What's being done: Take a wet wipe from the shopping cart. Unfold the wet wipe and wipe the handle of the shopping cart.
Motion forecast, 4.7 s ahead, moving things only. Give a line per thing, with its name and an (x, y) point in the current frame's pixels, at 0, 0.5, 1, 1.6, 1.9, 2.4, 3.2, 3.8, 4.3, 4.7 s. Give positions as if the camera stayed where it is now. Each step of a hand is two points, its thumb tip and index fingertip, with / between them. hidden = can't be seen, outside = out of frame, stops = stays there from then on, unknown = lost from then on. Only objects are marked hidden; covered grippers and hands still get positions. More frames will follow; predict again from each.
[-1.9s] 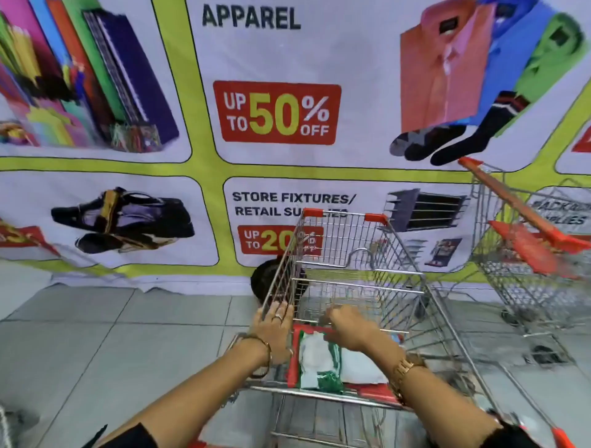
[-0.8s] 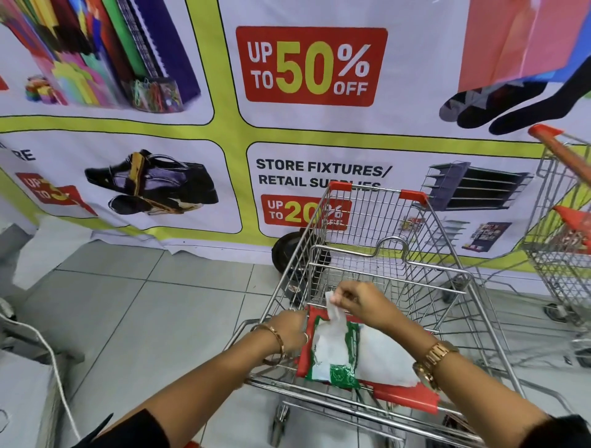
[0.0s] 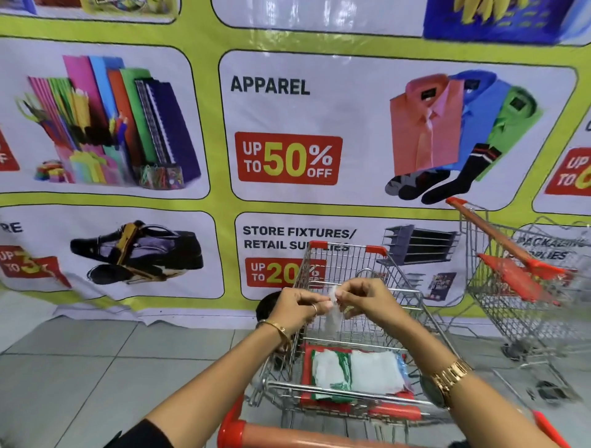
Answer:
white wet wipe: (333, 312) (350, 337) (396, 360) outside (411, 439) outside outside (366, 447) outside outside
left hand: (330, 305)/(330, 301) (342, 333)/(344, 336) (371, 346)/(382, 356) (372, 423)/(372, 415) (357, 392)/(354, 377) outside (257, 371)/(231, 346) (254, 370)/(226, 346) (252, 375)/(223, 348) (255, 380)/(231, 349)
right hand: (335, 294)/(334, 300) (356, 312)/(356, 323) (422, 348)/(407, 347) (453, 411)/(450, 431) outside/(425, 436) outside/(425, 441) (298, 433)/(305, 413) (331, 445)/(333, 421) outside/(322, 425) outside/(282, 427)

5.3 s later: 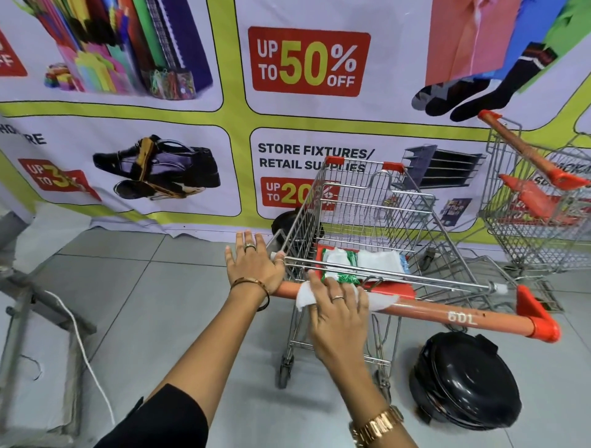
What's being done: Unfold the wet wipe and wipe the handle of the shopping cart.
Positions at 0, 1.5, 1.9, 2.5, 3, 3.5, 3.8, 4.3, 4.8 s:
white wet wipe: (345, 297) (423, 309) (513, 325) (485, 323) (486, 322) (452, 328) (372, 314) (394, 321) (421, 325)
left hand: (279, 249)/(256, 229) (346, 257)/(321, 238) (343, 258)/(322, 238) (342, 261)/(319, 242) (342, 260)/(318, 244) (328, 247)/(306, 225) (291, 260)/(275, 236) (285, 260)/(273, 235) (277, 258)/(269, 234)
right hand: (313, 300)/(315, 276) (401, 293)/(393, 290) (488, 310)/(474, 306) (458, 318)/(450, 308) (464, 307)/(448, 304) (419, 312)/(408, 311) (346, 304)/(344, 308) (362, 309)/(359, 302) (396, 314)/(392, 306)

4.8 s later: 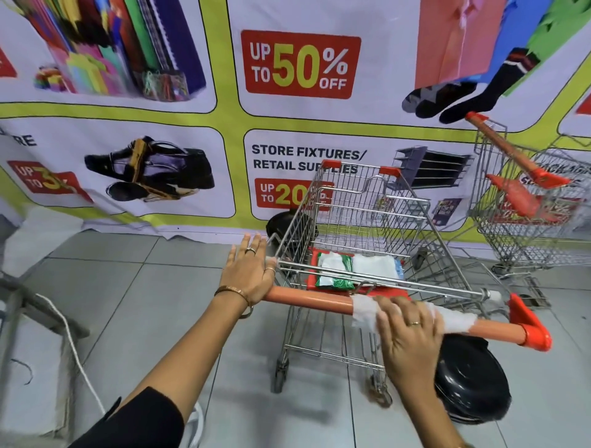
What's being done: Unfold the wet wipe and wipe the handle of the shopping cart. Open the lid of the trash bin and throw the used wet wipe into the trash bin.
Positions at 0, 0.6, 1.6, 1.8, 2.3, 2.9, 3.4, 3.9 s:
white wet wipe: (411, 317) (473, 326) (424, 303) (386, 289) (537, 317) outside outside outside
left hand: (272, 255)/(264, 232) (275, 256)/(268, 232) (275, 248)/(263, 229) (276, 245)/(265, 227) (407, 239)/(394, 228) outside outside (584, 331)/outside
right hand: (387, 306)/(383, 300) (443, 311)/(436, 304) (378, 296)/(385, 286) (356, 293)/(355, 279) outside/(537, 285) outside outside outside

